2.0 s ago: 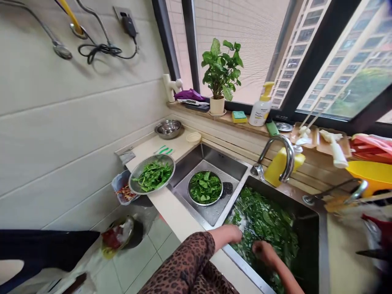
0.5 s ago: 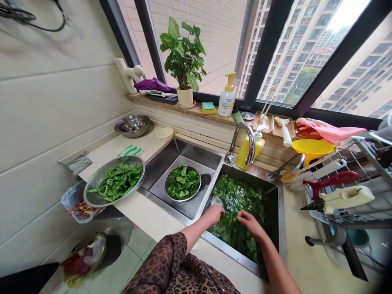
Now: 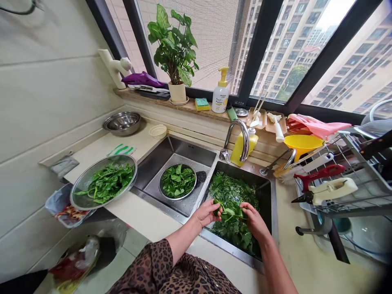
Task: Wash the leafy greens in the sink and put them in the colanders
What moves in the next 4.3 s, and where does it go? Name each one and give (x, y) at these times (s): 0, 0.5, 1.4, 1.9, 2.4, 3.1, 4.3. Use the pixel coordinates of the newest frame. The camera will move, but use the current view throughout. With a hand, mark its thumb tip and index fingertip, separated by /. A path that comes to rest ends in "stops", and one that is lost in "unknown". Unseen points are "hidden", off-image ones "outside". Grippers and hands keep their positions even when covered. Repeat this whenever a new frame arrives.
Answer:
bunch of leafy greens: (229, 212) (226, 209) (226, 212) (228, 214) (234, 202) (236, 203) (237, 209)
left hand: (220, 205)/(218, 206) (227, 208)/(224, 205) (219, 206)/(219, 206) (217, 213)/(219, 212) (233, 210)/(232, 197) (233, 212)/(237, 214) (228, 197)/(226, 197)
right hand: (243, 209)/(241, 208) (231, 209)/(230, 210) (233, 212)/(230, 210) (238, 218)/(233, 214) (240, 206)/(236, 203) (236, 212)/(235, 210) (250, 206)/(240, 199)

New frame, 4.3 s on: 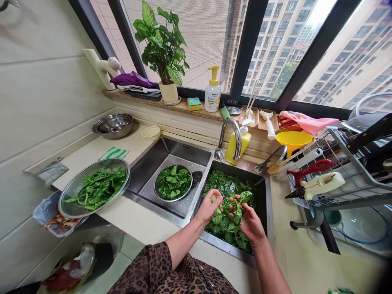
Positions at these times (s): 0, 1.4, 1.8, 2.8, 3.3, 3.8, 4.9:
bunch of leafy greens: (232, 208) (225, 199) (227, 203) hidden hidden hidden hidden
left hand: (222, 197)/(221, 196) (231, 204)/(229, 200) (228, 203)/(226, 204) unknown
right hand: (245, 204)/(235, 198) (230, 204)/(226, 194) (234, 202)/(227, 195) (220, 211)/(220, 208) unknown

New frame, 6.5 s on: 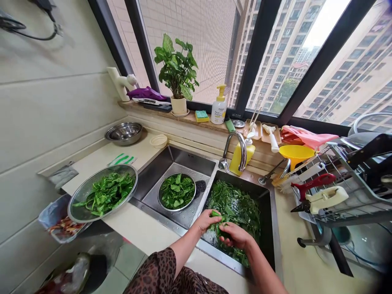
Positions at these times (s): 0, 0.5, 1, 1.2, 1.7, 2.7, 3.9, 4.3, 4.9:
bunch of leafy greens: (219, 224) (212, 221) (216, 223) (225, 215) (226, 217) (226, 218) (231, 225) (227, 219) (228, 222)
left hand: (222, 217)/(220, 217) (219, 221)/(219, 222) (222, 220)/(219, 217) (222, 215)/(218, 215) (222, 219)/(218, 216) (221, 213)/(220, 214) (223, 226)/(218, 222) (221, 217)/(216, 214) (223, 222)/(221, 219)
right hand: (221, 225)/(220, 230) (216, 226)/(213, 217) unknown

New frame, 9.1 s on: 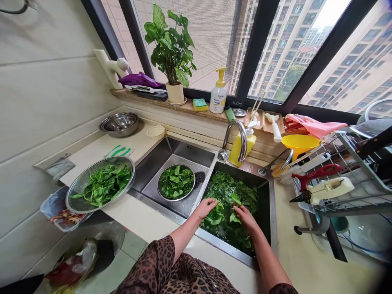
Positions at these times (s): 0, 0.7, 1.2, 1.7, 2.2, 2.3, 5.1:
bunch of leafy greens: (224, 213) (226, 212) (230, 212) (228, 212) (223, 221) (225, 221) hidden
left hand: (218, 201)/(218, 207) (221, 209)/(216, 208) (231, 213)/(234, 200) (223, 204)/(222, 204) (218, 218)/(219, 219) (218, 218)/(219, 220) unknown
right hand: (234, 206)/(231, 205) (240, 205)/(238, 202) (237, 208)/(236, 208) (246, 198)/(244, 196) (229, 227)/(229, 225) (231, 225)/(231, 225) (239, 218)/(239, 219)

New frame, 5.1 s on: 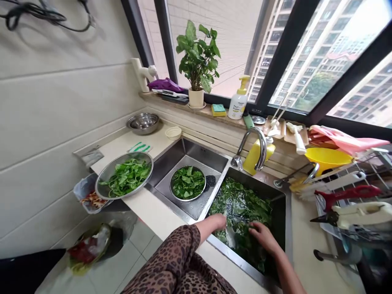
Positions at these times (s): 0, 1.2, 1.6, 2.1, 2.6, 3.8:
bunch of leafy greens: hidden (231, 216) (228, 210) (233, 223) (242, 222) (239, 215)
right hand: (250, 228)/(250, 229) (239, 222)/(236, 212) (259, 226)/(251, 217) (237, 226)/(238, 229) (252, 212)/(246, 212) (245, 221)/(244, 218)

